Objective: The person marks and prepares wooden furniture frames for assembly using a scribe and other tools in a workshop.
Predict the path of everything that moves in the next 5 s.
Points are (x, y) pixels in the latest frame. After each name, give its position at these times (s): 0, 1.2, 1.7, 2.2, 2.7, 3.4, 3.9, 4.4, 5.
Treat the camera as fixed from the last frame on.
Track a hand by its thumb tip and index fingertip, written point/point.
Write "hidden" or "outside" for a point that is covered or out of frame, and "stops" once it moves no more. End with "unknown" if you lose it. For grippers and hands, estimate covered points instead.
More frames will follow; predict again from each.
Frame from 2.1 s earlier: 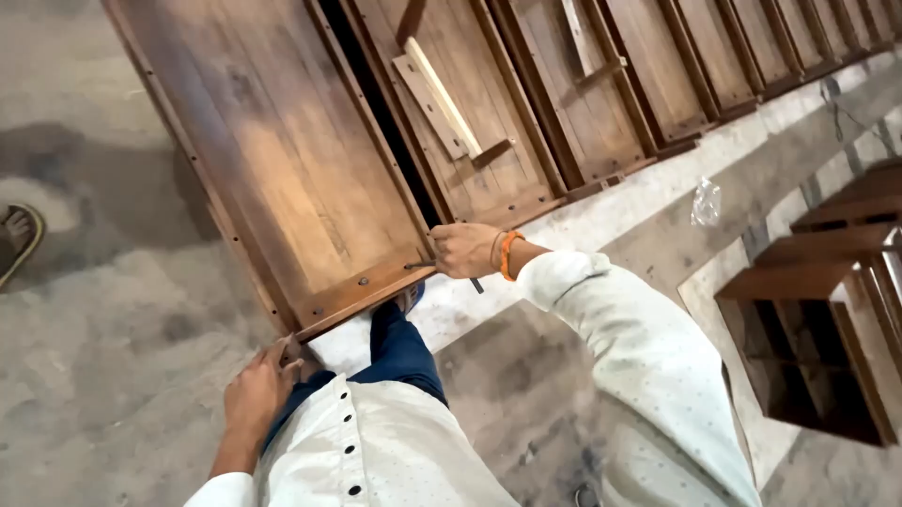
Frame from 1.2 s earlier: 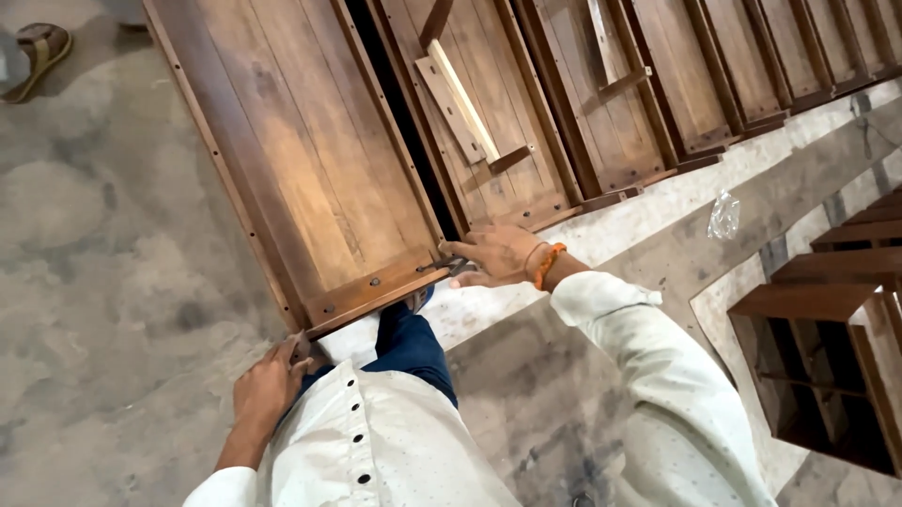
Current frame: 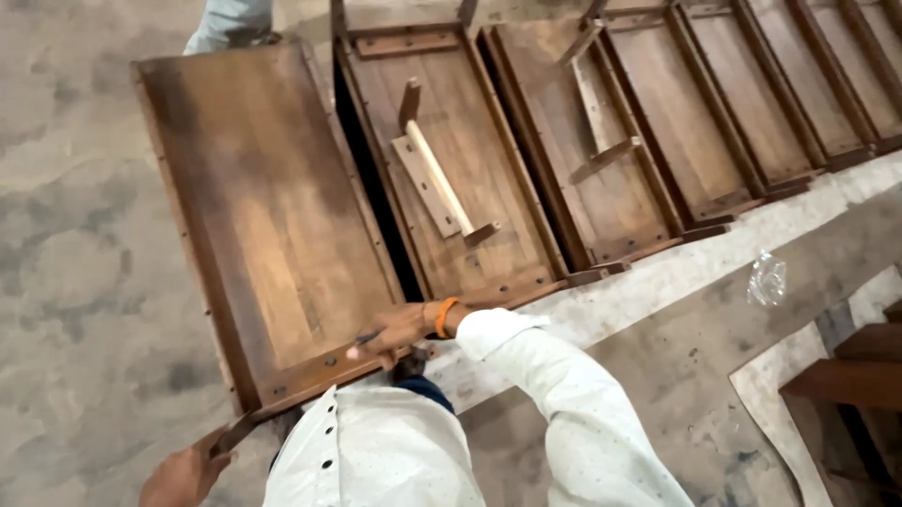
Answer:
metal T-handle wrench: (366, 339) (371, 330) (375, 332) (377, 337) (371, 337) (385, 327) (401, 323) (412, 326) (405, 357)
right hand: (354, 358)/(385, 364) (361, 353)/(358, 328) (365, 348)/(368, 324) (362, 358)/(378, 343) (359, 358)/(367, 366) (368, 341)/(364, 337) (383, 326)/(379, 323) (391, 321)/(405, 310) (407, 360)/(394, 350)

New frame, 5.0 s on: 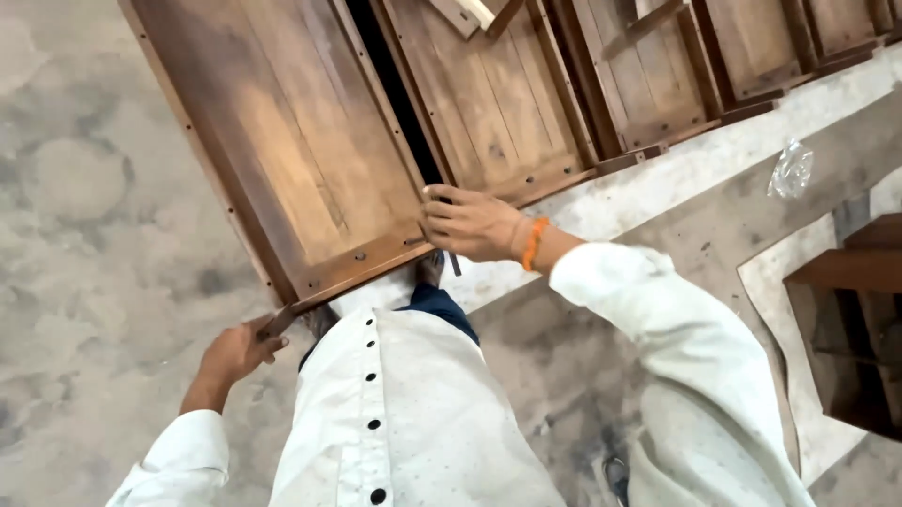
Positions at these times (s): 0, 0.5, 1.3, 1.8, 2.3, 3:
metal T-handle wrench: (443, 239) (429, 241) (418, 244) (411, 241) (416, 222) (434, 243)
right hand: (444, 242)/(430, 233) (441, 247)/(446, 240) (429, 272)/(431, 235) (400, 250)/(428, 228) (404, 229)/(437, 227) (435, 237)/(439, 231)

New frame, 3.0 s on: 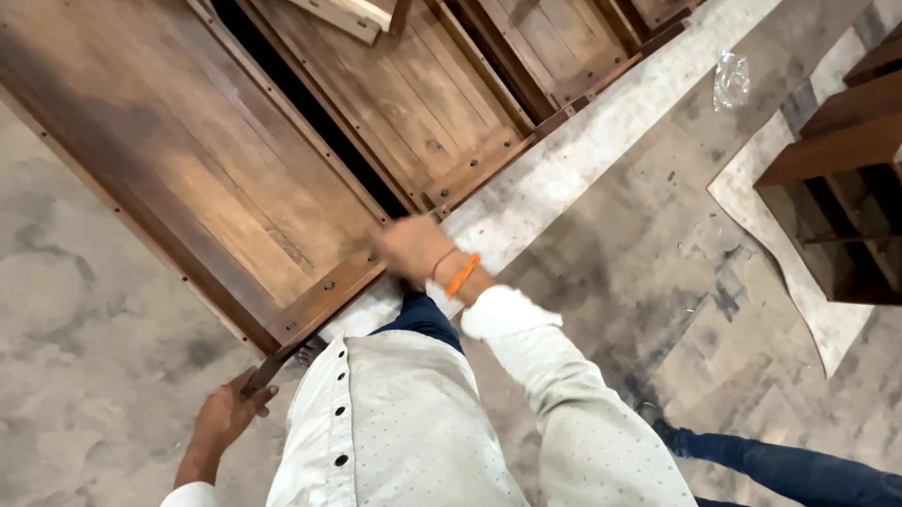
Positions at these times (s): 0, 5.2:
left hand: (274, 387)/(260, 373) outside

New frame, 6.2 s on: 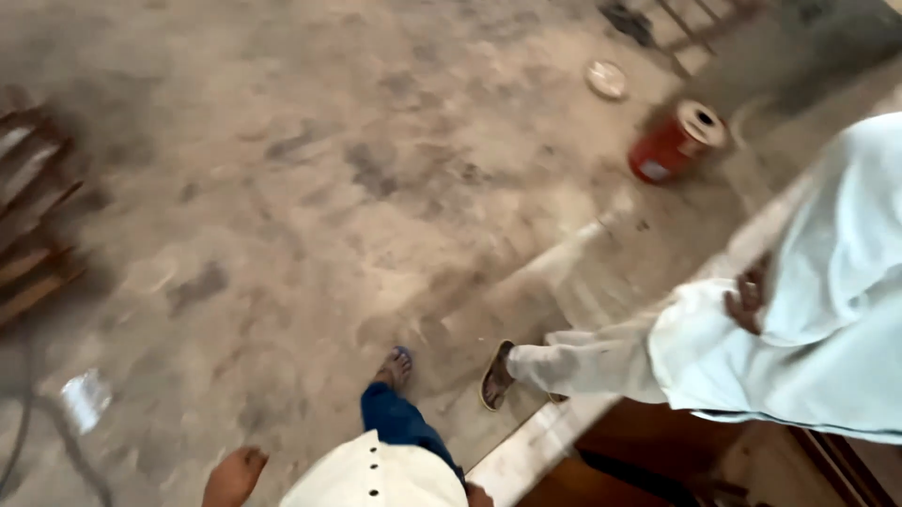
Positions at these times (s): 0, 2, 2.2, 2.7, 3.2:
metal T-handle wrench: hidden (635, 285) (676, 283) (772, 283) (818, 334)
left hand: (271, 455)/(260, 452) (631, 223)/(631, 226) (680, 217)/(677, 223) (769, 273)/(778, 291) (822, 324)/(817, 327)
right hand: (452, 494)/(459, 494) (651, 287)/(631, 285) (688, 280)/(664, 275) (804, 285)/(775, 281) (768, 336)/(751, 334)

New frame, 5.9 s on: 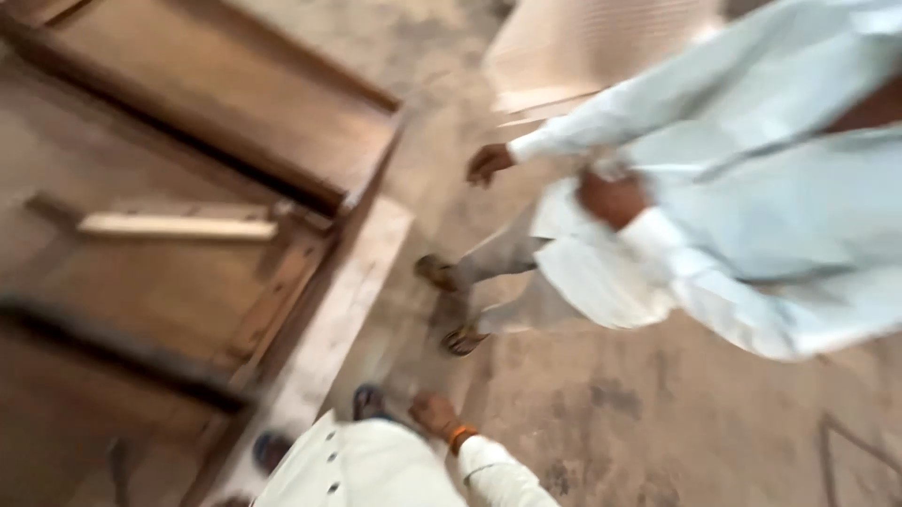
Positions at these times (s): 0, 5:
right hand: (407, 408)/(412, 409) (351, 411)/(355, 411)

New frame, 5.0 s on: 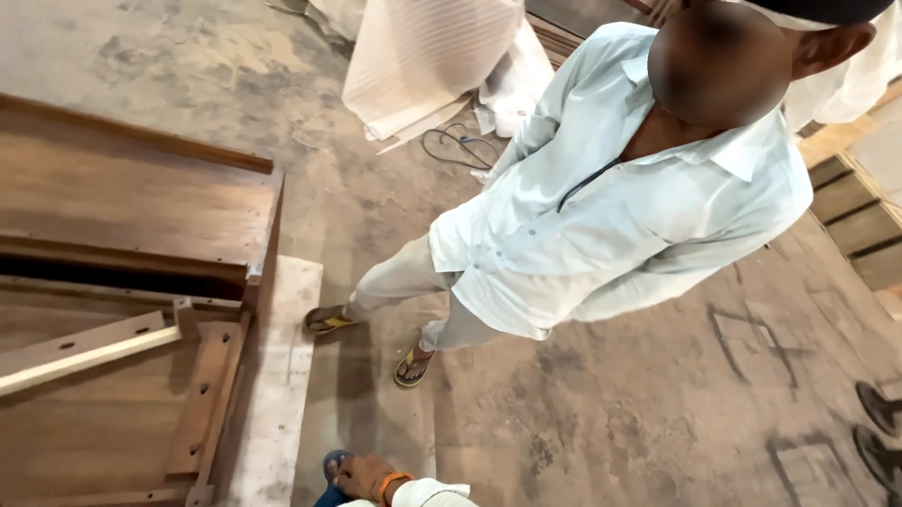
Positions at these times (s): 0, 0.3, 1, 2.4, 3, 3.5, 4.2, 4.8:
right hand: (334, 481)/(337, 481) (336, 463)/(343, 458) (316, 399)/(318, 399) (323, 362)/(324, 364) (325, 368)/(325, 371) (354, 374)/(353, 377) (317, 426)/(319, 423) (344, 399)/(345, 395)

